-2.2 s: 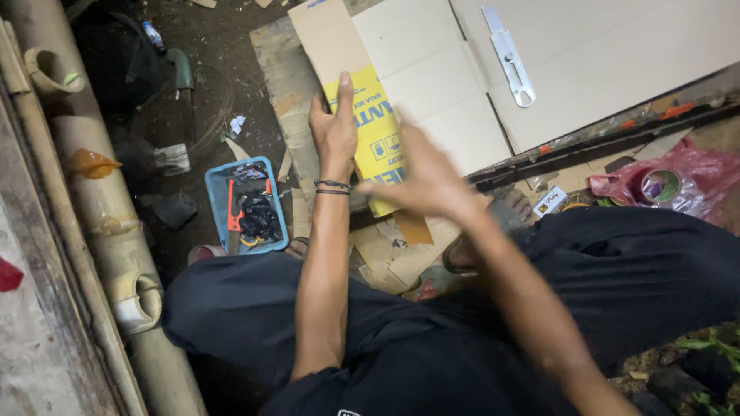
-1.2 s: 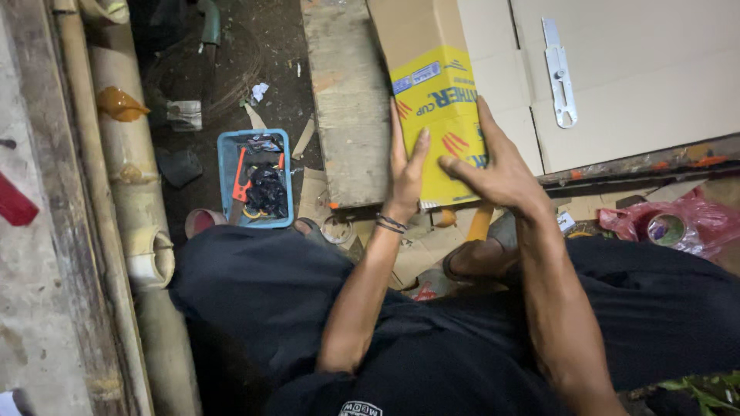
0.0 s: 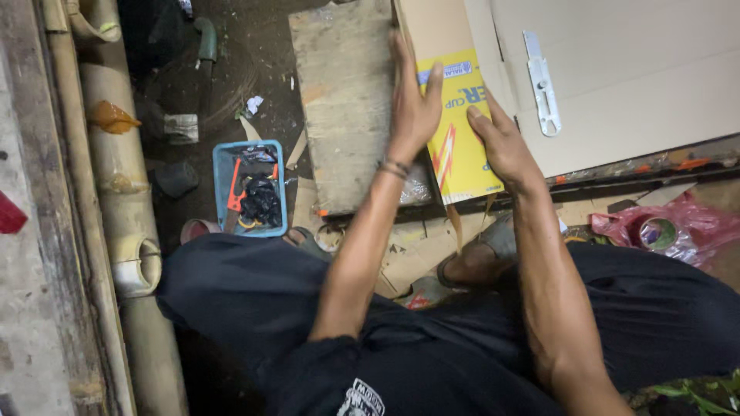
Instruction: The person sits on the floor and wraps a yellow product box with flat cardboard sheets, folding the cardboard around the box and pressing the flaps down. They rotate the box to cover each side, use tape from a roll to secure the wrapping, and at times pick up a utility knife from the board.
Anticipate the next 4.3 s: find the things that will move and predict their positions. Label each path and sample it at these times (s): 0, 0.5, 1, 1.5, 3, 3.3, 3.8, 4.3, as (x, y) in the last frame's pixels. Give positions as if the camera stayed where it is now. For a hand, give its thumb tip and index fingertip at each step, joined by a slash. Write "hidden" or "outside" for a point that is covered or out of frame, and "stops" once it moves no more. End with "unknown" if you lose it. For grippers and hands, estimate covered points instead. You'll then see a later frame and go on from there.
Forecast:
cardboard sheet with yellow and blue print: (454, 92) (456, 94) (447, 86) (464, 83) (465, 91) (467, 85) (465, 99) (468, 102)
silver utility knife: (541, 84) (541, 84) (541, 84) (541, 84) (521, 33) (497, 14) (507, 108) (507, 261)
left hand: (439, 70)/(395, 35) (430, 72)/(404, 45) (457, 137)/(412, 96) (473, 138)/(423, 90) (471, 126)/(450, 73) stops
right hand: (473, 112)/(474, 85) (474, 113)/(482, 75) (466, 161)/(479, 98) (471, 159)/(485, 109) (519, 67)/(520, 54) (498, 44)/(498, 21) (499, 122)/(498, 104) (511, 287)/(510, 250)

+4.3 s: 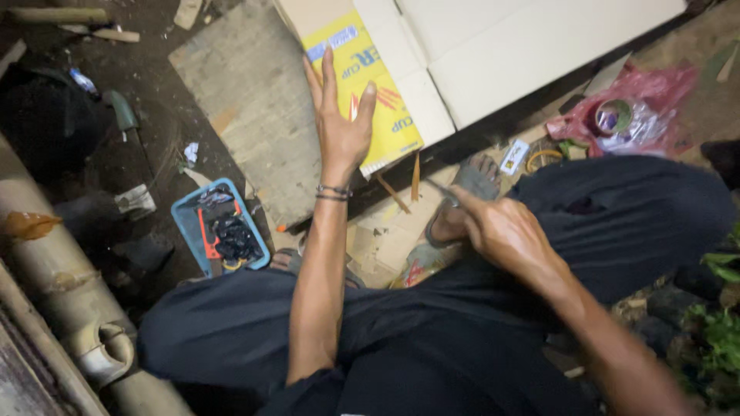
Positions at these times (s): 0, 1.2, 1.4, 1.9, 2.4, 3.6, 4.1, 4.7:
cardboard sheet with yellow and blue print: (356, 62) (345, 47) (358, 44) (386, 36) (386, 31) (280, 73) stops
silver utility knife: (449, 196) (435, 3) (435, 3) (435, 3) (435, 3) (435, 3) (336, 37) outside
left hand: (372, 86)/(324, 45) (348, 85)/(308, 61) (326, 96)/(309, 74) (401, 72)/(352, 43) (401, 68)/(350, 47) (319, 101)/(237, 75) stops
right hand: (470, 219)/(457, 185) (333, 111)/(372, 39) (350, 125)/(384, 39) (431, 73)/(417, 31) (422, 77)/(411, 24) (330, 87)/(311, 60) (353, 90)/(362, 63) (297, 34)/outside

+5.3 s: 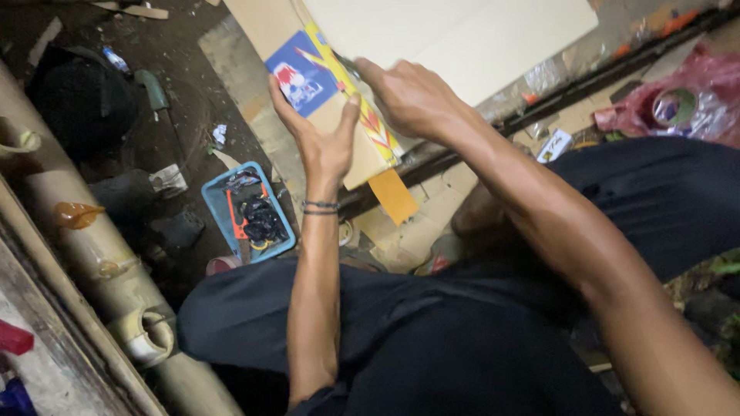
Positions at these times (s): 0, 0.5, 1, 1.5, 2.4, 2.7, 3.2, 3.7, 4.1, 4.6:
cardboard sheet with yellow and blue print: (312, 74) (315, 81) (319, 68) (321, 60) (374, 31) (370, 32) (362, 21) (356, 26) (351, 32) (348, 42)
silver utility knife: (350, 67) (440, 200) (481, 2) outside stops
left hand: (356, 101)/(269, 76) (355, 102)/(271, 78) (360, 95)/(273, 71) (344, 85)/(278, 64) (372, 81)/(346, 61) (374, 83)/(345, 60) (363, 13)/outside (350, 0)/outside (349, 52)/(312, 27) (317, 94)/(312, 68)
right hand: (381, 97)/(361, 61) (462, 226)/(445, 182) (487, 33)/(492, 32) (355, 100)/(356, 48) (395, 71)/(407, 26) (396, 57)/(388, 15) (379, 14)/outside (381, 23)/outside (375, 35)/outside (372, 42)/(365, 1)

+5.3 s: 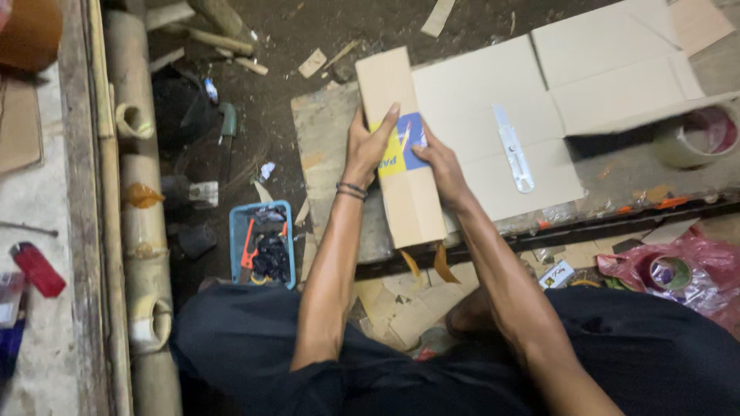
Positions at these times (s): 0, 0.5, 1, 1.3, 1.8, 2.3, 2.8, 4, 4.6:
silver utility knife: (513, 150) (513, 150) (513, 150) (513, 150) (513, 150) (521, 151) (488, 147) (425, 97) (427, 94)
left hand: (398, 107)/(387, 95) (419, 157)/(414, 126) (413, 156)/(416, 130) stops
right hand: (419, 149)/(417, 116) (421, 150)/(419, 117) (459, 126)/(448, 111) (398, 113)/(426, 102) (398, 110)/(418, 96) (503, 175)/(525, 162) (466, 173)/(490, 164) (430, 129)/(434, 92) (427, 123)/(429, 89)

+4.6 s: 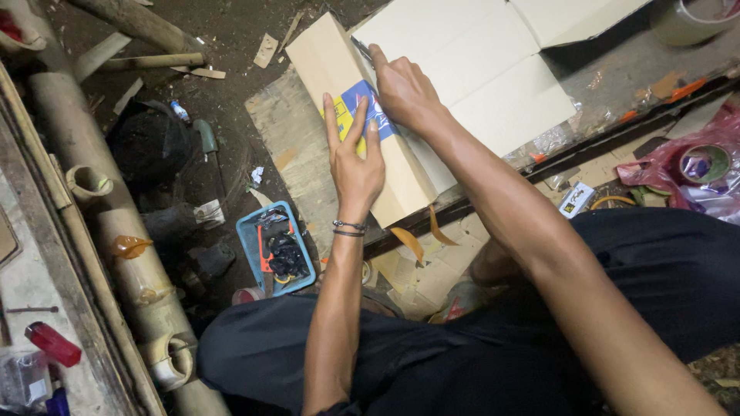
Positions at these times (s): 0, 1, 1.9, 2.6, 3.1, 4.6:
cardboard sheet with yellow and blue print: (361, 118) (360, 116) (363, 122) (367, 130) (368, 122) (394, 102)
silver utility knife: (365, 53) (365, 52) (393, 119) (449, 232) (485, 118) (461, 69)
left hand: (373, 126)/(366, 99) (372, 124)/(366, 98) (374, 127)/(366, 100) (373, 130)/(366, 104) (374, 127)/(369, 100) (399, 135)/(368, 118)
right hand: (385, 81)/(376, 41) (381, 72)/(372, 43) (413, 134)/(400, 107) (468, 250)/(459, 217) (498, 141)/(502, 141) (442, 127)/(455, 92)

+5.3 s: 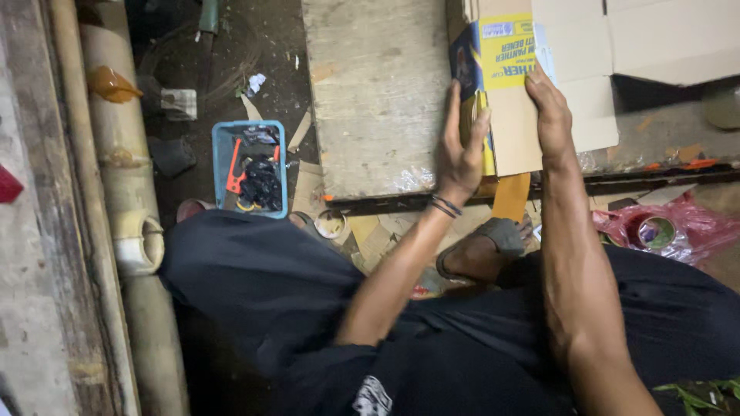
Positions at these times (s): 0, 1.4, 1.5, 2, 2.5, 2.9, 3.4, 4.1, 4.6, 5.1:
cardboard sheet with yellow and blue print: (504, 58) (439, 76) (436, 78) (433, 79) (434, 78) (436, 76) (435, 85) (436, 79) (438, 78) (453, 80)
silver utility knife: (545, 52) (545, 52) (545, 52) (490, 94) (477, 7) outside (480, 172) (543, 71) (624, 62) (624, 62)
left hand: (489, 114)/(456, 82) (423, 34)/outside (428, 61)/(383, 17) (440, 99)/(418, 64) (443, 99)/(413, 58) (446, 98)/(412, 57) (444, 101)/(410, 60) (446, 98)/(416, 56) (448, 97)/(424, 59) (437, 86)/(412, 57)
right hand: (534, 80)/(519, 54) (458, 103)/(467, 60) (457, 103)/(467, 61) (484, 116)/(509, 102) (481, 42)/(484, 27) (471, 27)/outside (479, 183)/(477, 147) (522, 88)/(514, 90) (487, 86)/(501, 83) (474, 121)/(488, 88)

